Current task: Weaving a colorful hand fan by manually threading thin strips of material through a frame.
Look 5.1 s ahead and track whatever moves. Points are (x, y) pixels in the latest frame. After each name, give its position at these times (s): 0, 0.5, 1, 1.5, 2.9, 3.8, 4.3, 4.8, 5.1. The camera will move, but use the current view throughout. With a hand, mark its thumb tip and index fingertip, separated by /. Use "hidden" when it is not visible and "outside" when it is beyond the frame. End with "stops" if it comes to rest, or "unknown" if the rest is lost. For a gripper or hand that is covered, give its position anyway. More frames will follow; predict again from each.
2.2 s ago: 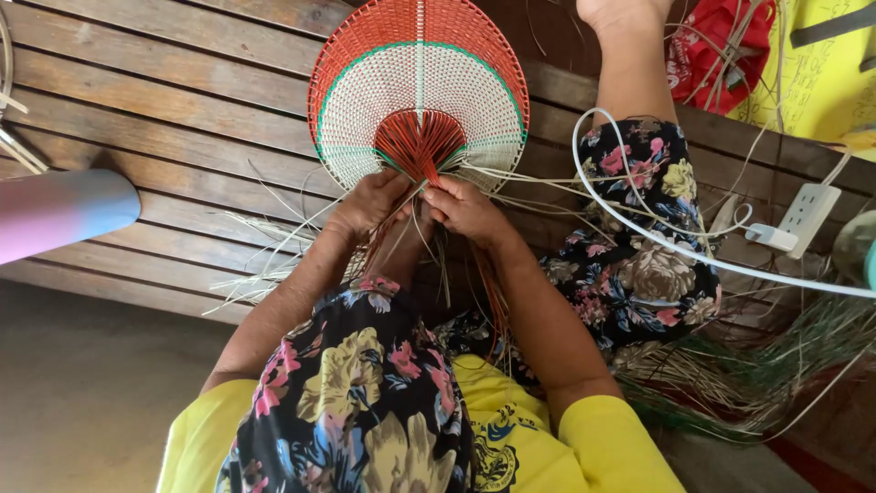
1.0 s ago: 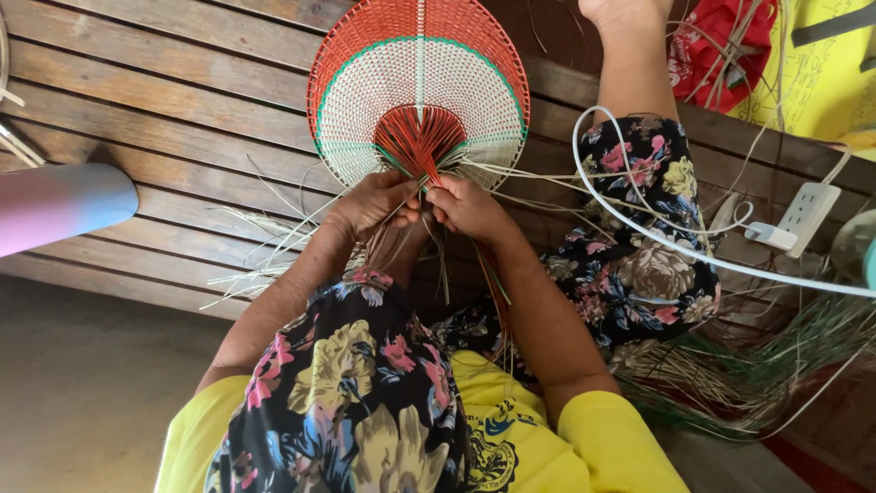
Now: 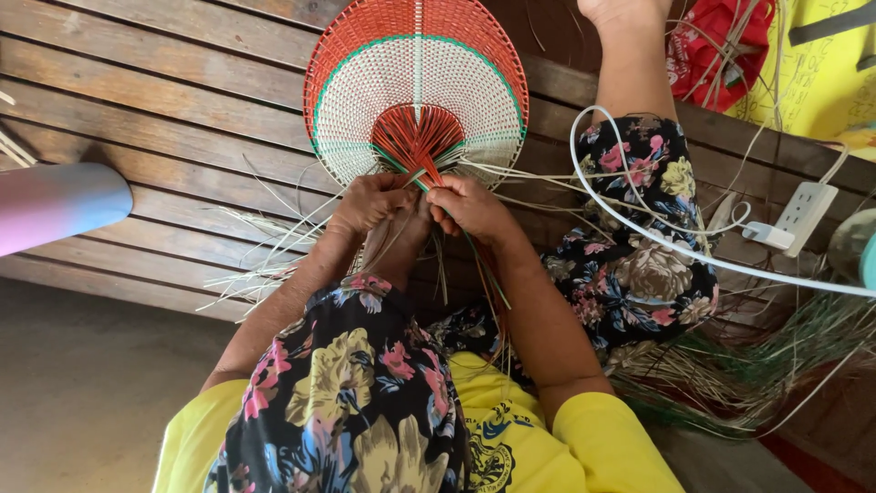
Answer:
left hand: (408, 194)/(409, 183) (413, 196)/(413, 187) (421, 202)/(419, 197) (408, 187)/(415, 185) (410, 179)/(378, 186) (395, 177)/(388, 189) (398, 180)/(390, 200) (295, 263)/(296, 231) (235, 219)/(233, 199)
right hand: (428, 193)/(427, 204) (424, 198)/(425, 209) (421, 189)/(423, 194) (418, 181)/(421, 194) (412, 169)/(421, 195) (410, 181)/(417, 201) (408, 173)/(416, 195) (409, 177)/(417, 198) (416, 174)/(424, 212)

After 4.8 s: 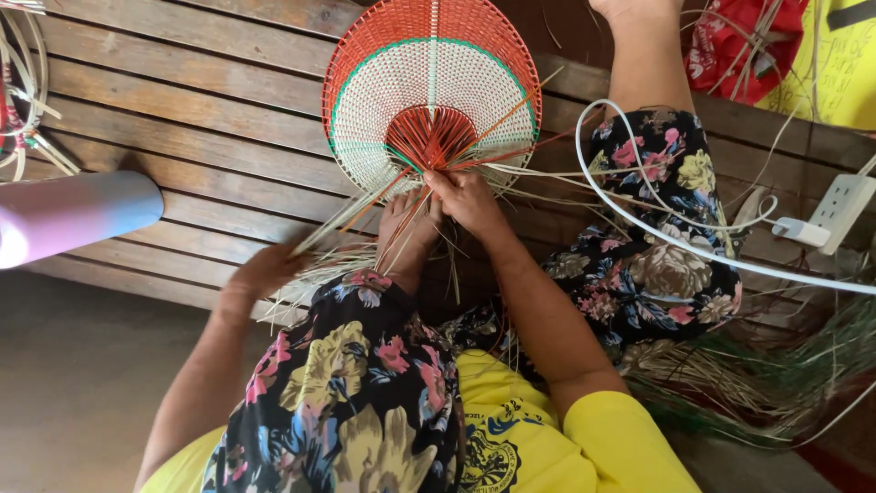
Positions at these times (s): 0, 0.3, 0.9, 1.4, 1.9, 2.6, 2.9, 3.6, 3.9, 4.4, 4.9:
left hand: (312, 262)/(313, 231) (254, 219)/(252, 200) (410, 178)/(413, 174) (420, 190)/(419, 181) (407, 190)/(411, 185) (410, 188)/(414, 187) (415, 177)/(420, 178) (421, 186)/(415, 187) (435, 164)/(432, 167) (419, 187)/(396, 185) (417, 187)/(404, 188)
right hand: (420, 176)/(429, 197) (427, 173)/(435, 211) (437, 176)/(434, 198) (421, 184)/(434, 206) (436, 182)/(433, 194) (433, 174)/(434, 194) (422, 180)/(433, 193) (423, 175)/(435, 194) (438, 188)/(437, 175) (424, 169)/(434, 192) (444, 188)/(425, 164)

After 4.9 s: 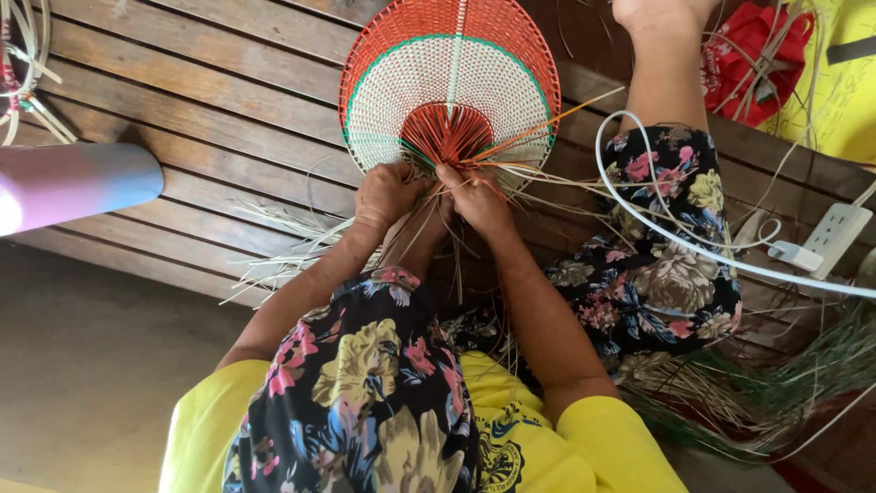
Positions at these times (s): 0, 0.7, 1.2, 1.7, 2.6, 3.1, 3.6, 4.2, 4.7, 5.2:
left hand: (428, 185)/(414, 185) (449, 214)/(439, 220) (487, 276)/(454, 244) (454, 189)/(459, 171) (252, 240)/(226, 246) (467, 215)/(445, 194) (450, 204)/(438, 199) (439, 189)/(437, 193) (440, 194)/(440, 196) (439, 182)/(438, 192)
right hand: (453, 188)/(437, 163) (456, 169)/(438, 156) (449, 196)/(456, 209) (458, 185)/(454, 194) (456, 200)/(463, 207) (447, 193)/(450, 193) (448, 193)/(450, 202) (453, 193)/(456, 193) (450, 196)/(449, 200) (456, 205)/(458, 217)

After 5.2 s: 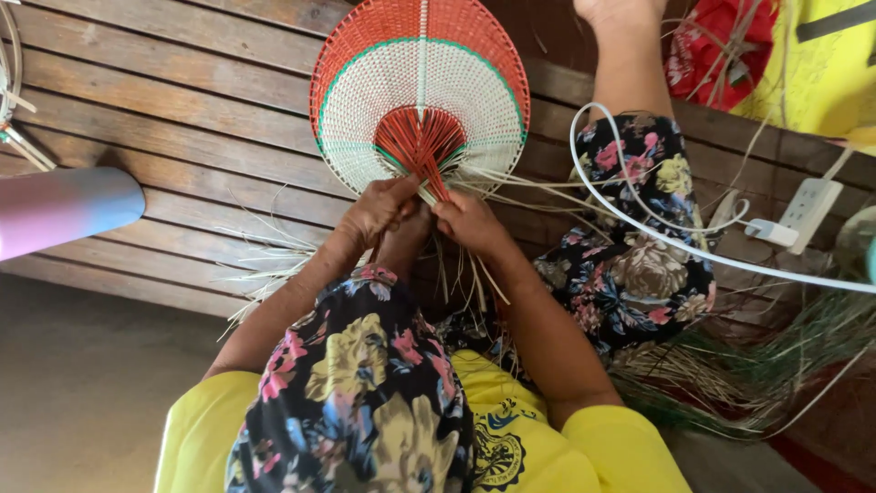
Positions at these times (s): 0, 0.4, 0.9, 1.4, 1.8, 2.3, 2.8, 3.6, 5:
left hand: (416, 184)/(416, 194) (431, 183)/(432, 182) (436, 186)/(435, 188) (427, 186)/(427, 194) (429, 182)/(427, 194) (426, 185)/(423, 199) (425, 188)/(418, 201) (425, 196)/(419, 206) (428, 174)/(422, 190)
right hand: (434, 205)/(437, 217) (506, 321)/(515, 327) (431, 202)/(427, 198) (446, 191)/(444, 178) (438, 192)/(436, 179) (441, 200)/(450, 202) (430, 199)/(435, 188) (429, 202)/(434, 196) (430, 192)/(431, 161)

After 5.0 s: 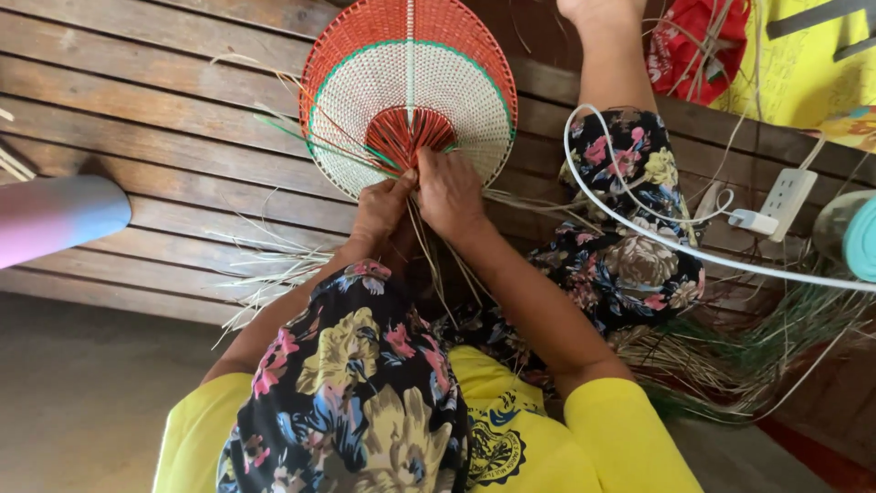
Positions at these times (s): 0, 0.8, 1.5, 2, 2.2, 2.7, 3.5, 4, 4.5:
left hand: (420, 174)/(414, 190) (430, 186)/(423, 194) (426, 183)/(417, 195) (422, 190)/(418, 199) (425, 189)/(419, 199) (425, 192)/(419, 206) (427, 182)/(423, 204) (414, 194)/(416, 203) (412, 167)/(421, 203)
right hand: (423, 192)/(423, 161) (441, 183)/(447, 176) (428, 179)/(439, 198) (482, 208)/(493, 217) (533, 229)/(540, 236) (431, 133)/(475, 148) (367, 247)/(378, 260) (459, 189)/(461, 185) (426, 183)/(422, 179)

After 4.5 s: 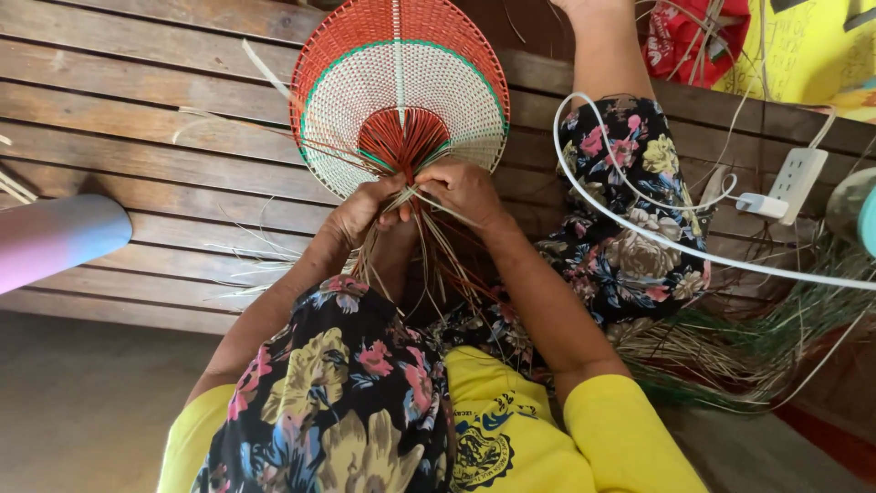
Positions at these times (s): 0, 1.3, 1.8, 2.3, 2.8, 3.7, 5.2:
left hand: (404, 169)/(416, 204) (403, 206)/(403, 203) (413, 190)/(409, 217) (408, 192)/(406, 207) (411, 196)/(405, 208) (410, 200)/(408, 212) (416, 205)/(410, 215)
right hand: (419, 184)/(415, 180) (421, 245)/(425, 247) (421, 191)/(419, 194) (420, 193)/(421, 206) (417, 198)/(418, 203) (437, 192)/(435, 195) (416, 200)/(422, 201)

